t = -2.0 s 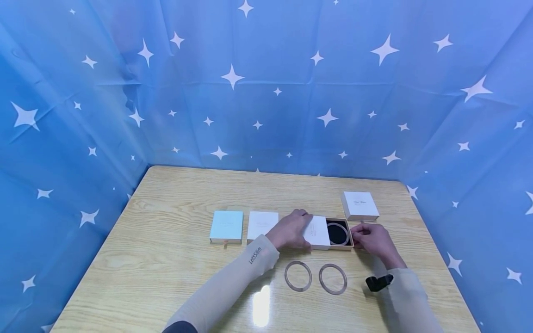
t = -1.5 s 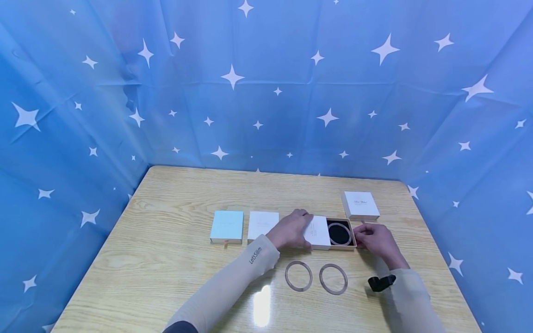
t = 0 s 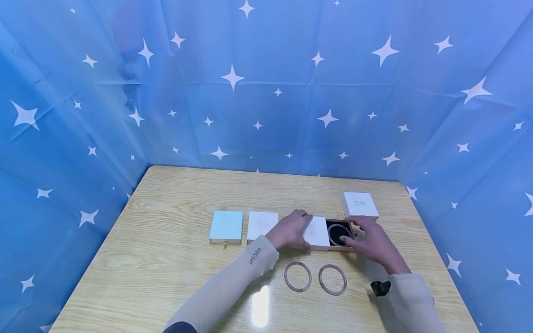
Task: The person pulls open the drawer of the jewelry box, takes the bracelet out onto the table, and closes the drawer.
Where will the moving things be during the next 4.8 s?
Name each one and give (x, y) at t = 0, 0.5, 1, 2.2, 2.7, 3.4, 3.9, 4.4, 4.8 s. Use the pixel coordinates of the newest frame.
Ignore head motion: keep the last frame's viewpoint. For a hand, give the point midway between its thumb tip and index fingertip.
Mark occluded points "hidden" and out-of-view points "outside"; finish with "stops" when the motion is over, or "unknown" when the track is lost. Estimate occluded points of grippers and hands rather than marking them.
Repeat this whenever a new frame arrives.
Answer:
translucent bangle bracelet: (339, 235) (339, 235) (339, 233) (339, 231) (349, 232) (367, 262) (364, 280) stops
right hand: (349, 230) (341, 235) (338, 233) (339, 231) (350, 231) (364, 260) (360, 279) (359, 284) (358, 277)

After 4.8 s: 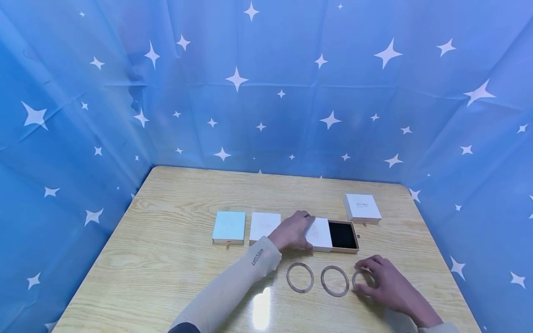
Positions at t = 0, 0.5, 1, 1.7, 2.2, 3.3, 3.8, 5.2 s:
right hand: (361, 279) (368, 248) (369, 232) (366, 237) (365, 238) (346, 235) (339, 235) (333, 221)

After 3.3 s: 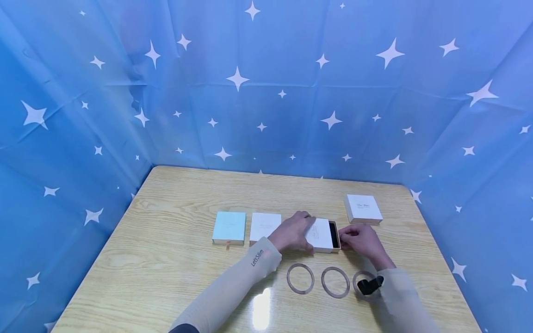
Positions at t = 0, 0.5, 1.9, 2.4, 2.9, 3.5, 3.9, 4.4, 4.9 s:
white jewelry box with drawer: (319, 233) (317, 233) (316, 234) (316, 233) (314, 232) (311, 233) (308, 231) stops
left hand: (322, 235) (322, 235) (316, 239) (314, 239) (308, 234) (304, 224) (304, 220) (304, 219) (321, 209)
right hand: (347, 236) (339, 236) (334, 222) (333, 225) (333, 231) (330, 237) (327, 238) (327, 237) (338, 225)

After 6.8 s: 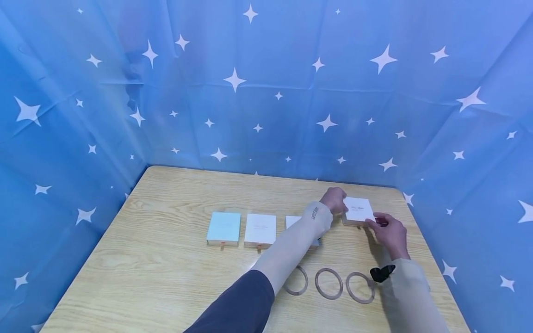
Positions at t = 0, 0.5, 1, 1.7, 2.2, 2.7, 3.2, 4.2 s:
white jewelry box with drawer: (358, 210) (356, 213) (353, 220) (349, 230) (347, 236) stops
left hand: (355, 202) (352, 208) (346, 221) (345, 235) (345, 243) (344, 246) (350, 238) (349, 243)
right hand: (378, 217) (377, 219) (373, 221) (368, 223) (363, 224) (361, 225) (370, 227) (368, 241)

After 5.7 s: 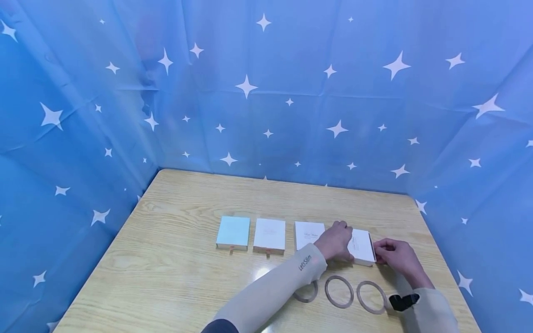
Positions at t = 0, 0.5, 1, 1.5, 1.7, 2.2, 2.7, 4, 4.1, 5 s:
right hand: (382, 249) (385, 250) (388, 249) (390, 250) (391, 250) (399, 251) (404, 252) (402, 243) (398, 243) (384, 252)

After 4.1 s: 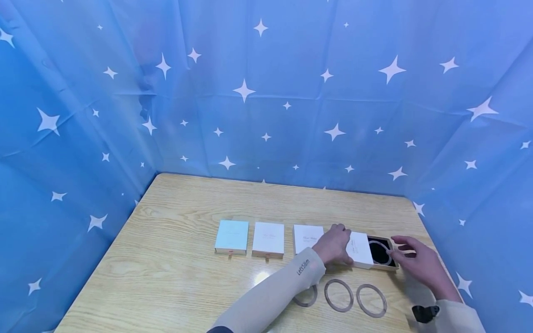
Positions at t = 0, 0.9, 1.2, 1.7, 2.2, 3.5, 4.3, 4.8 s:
translucent bangle bracelet: (379, 253) (379, 253) (381, 253) (381, 254) (381, 253) (382, 249) (401, 260) (407, 283)
right hand: (397, 245) (383, 255) (381, 253) (380, 256) (380, 254) (382, 250) (401, 258) (406, 280)

